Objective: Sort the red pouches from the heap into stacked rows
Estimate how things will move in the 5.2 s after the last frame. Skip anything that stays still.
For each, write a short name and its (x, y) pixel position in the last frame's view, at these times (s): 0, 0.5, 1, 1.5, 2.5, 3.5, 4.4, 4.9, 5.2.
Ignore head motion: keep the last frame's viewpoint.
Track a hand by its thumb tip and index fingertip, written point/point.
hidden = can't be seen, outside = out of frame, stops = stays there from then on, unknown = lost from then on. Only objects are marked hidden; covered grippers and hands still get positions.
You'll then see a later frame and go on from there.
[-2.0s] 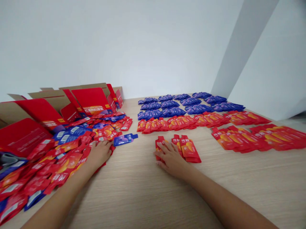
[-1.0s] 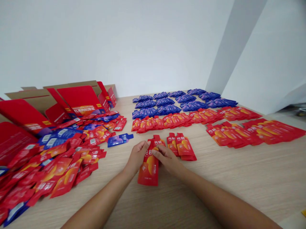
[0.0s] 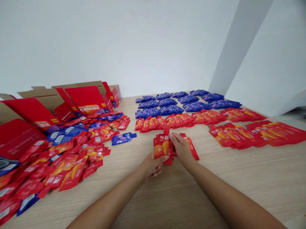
red pouch: (162, 149) (171, 147) (174, 152) (169, 151) hidden hidden hidden hidden hidden
red pouch: hidden hidden (106, 134) (114, 132) (159, 138) (174, 151) hidden hidden hidden
pair of red pouches: hidden hidden hidden hidden hidden (105, 137) (165, 152) (154, 140) (153, 145)
left hand: (169, 154)/(159, 165) (135, 132)/(134, 137) (107, 139)/(111, 133) (121, 121)/(120, 130) (164, 150)/(162, 159) (114, 137)/(112, 133) (172, 161)/(172, 162) (157, 145)/(156, 163) (155, 141)/(154, 147)
right hand: (169, 135)/(172, 142) (174, 131)/(173, 138) (172, 135)/(170, 132) (162, 145)/(159, 140) (160, 144)/(162, 146) (172, 138)/(172, 135) (168, 136)/(169, 145) (155, 148)/(161, 161) (158, 145)/(167, 160)

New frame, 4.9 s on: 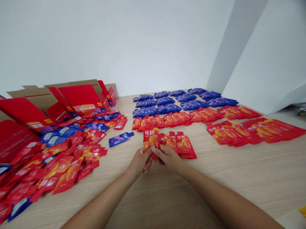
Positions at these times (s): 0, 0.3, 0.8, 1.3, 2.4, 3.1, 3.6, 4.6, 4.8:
bunch of red pouches: (176, 145) (176, 145) (170, 147) (168, 147) (167, 147) (166, 149) (167, 148) (173, 154) (175, 154)
pair of red pouches: (151, 140) (150, 144) (149, 147) (149, 147) (149, 147) (149, 148) (152, 148) hidden hidden
left hand: (154, 145)/(154, 163) (152, 141)/(151, 147) (145, 145)/(143, 142) (144, 147)/(143, 143) (144, 147)/(143, 144) (144, 147)/(143, 144) (147, 147)/(146, 142) (171, 151)/(167, 142) (170, 149)/(169, 145)
right hand: (152, 147)/(158, 161) (155, 144)/(164, 160) (179, 142)/(177, 135) (181, 137)/(179, 134) (176, 141)/(172, 134) (166, 143)/(161, 136) (177, 133)/(176, 127) (174, 145)/(177, 133) (173, 147)/(175, 132)

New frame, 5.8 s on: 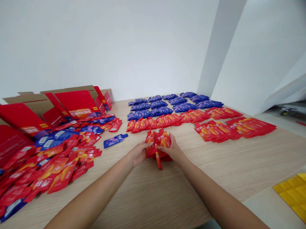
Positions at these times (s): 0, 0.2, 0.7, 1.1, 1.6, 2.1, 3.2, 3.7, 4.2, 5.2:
bunch of red pouches: (158, 145) (158, 147) (156, 149) (153, 145) (154, 147) (159, 139) (158, 142) (167, 143) (187, 139) (181, 138)
left hand: (155, 144)/(157, 140) (151, 144)/(155, 141) (154, 152)/(153, 143) (147, 149)/(145, 141) (155, 144)/(151, 139) (157, 152)/(153, 134) (163, 146)/(154, 136) (169, 135)/(168, 133) (187, 146)/(179, 132) (185, 150)/(177, 133)
right hand: (158, 147)/(168, 131) (156, 149)/(166, 131) (158, 147)/(168, 133) (166, 139)/(171, 130) (156, 148)/(159, 137) (156, 152)/(161, 130) (154, 154)/(159, 137) (162, 141)/(164, 135) (183, 139)/(190, 130) (190, 131)/(190, 129)

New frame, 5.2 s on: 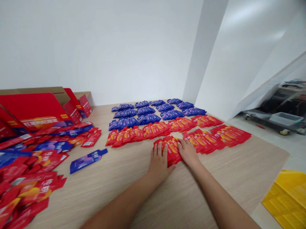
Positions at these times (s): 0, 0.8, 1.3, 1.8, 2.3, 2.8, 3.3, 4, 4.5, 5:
left hand: (175, 166)/(166, 145) (169, 163)/(162, 145) (170, 162)/(163, 145) (171, 161)/(162, 145) (169, 161)/(162, 144) (172, 163)/(164, 145) (171, 166)/(162, 144) (157, 171)/(157, 145) (160, 166)/(159, 153) (167, 164)/(166, 154)

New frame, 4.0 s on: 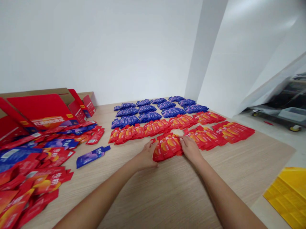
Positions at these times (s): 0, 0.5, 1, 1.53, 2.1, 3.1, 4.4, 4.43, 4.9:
left hand: (158, 167)/(157, 143) (160, 162)/(160, 150) (167, 161)/(166, 151) (167, 158)/(164, 150) (164, 160)/(162, 151) (161, 160)/(157, 150) (162, 158)/(155, 145) (163, 159)/(155, 144) (164, 159)/(158, 147)
right hand: (181, 139)/(178, 137) (180, 139)/(177, 137) (181, 138)/(178, 136) (180, 139)/(178, 136) (180, 139)/(178, 136) (181, 138)/(179, 136) (164, 147)/(161, 150) (165, 146)/(163, 149) (186, 138)/(181, 138)

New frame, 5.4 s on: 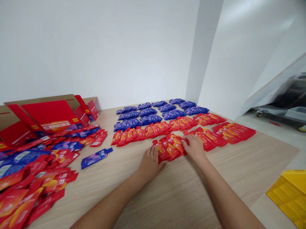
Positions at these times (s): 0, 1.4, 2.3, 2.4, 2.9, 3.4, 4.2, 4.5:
blue pouch: (96, 158) (96, 158) (96, 158) (96, 158) (96, 158) (83, 165) (63, 169) (63, 169)
left hand: (166, 161)/(158, 148) (169, 158)/(164, 144) (168, 161)/(161, 145) (168, 162)/(160, 146) (159, 160)/(152, 146) (99, 164)/(104, 157) (101, 145)/(97, 140) (94, 145)/(97, 144)
right hand: (183, 140)/(182, 139) (176, 141)/(175, 138) (176, 141)/(176, 138) (176, 140)/(176, 137) (180, 138)/(179, 135) (157, 164)/(149, 164) (117, 181)/(111, 184) (118, 180)/(111, 182)

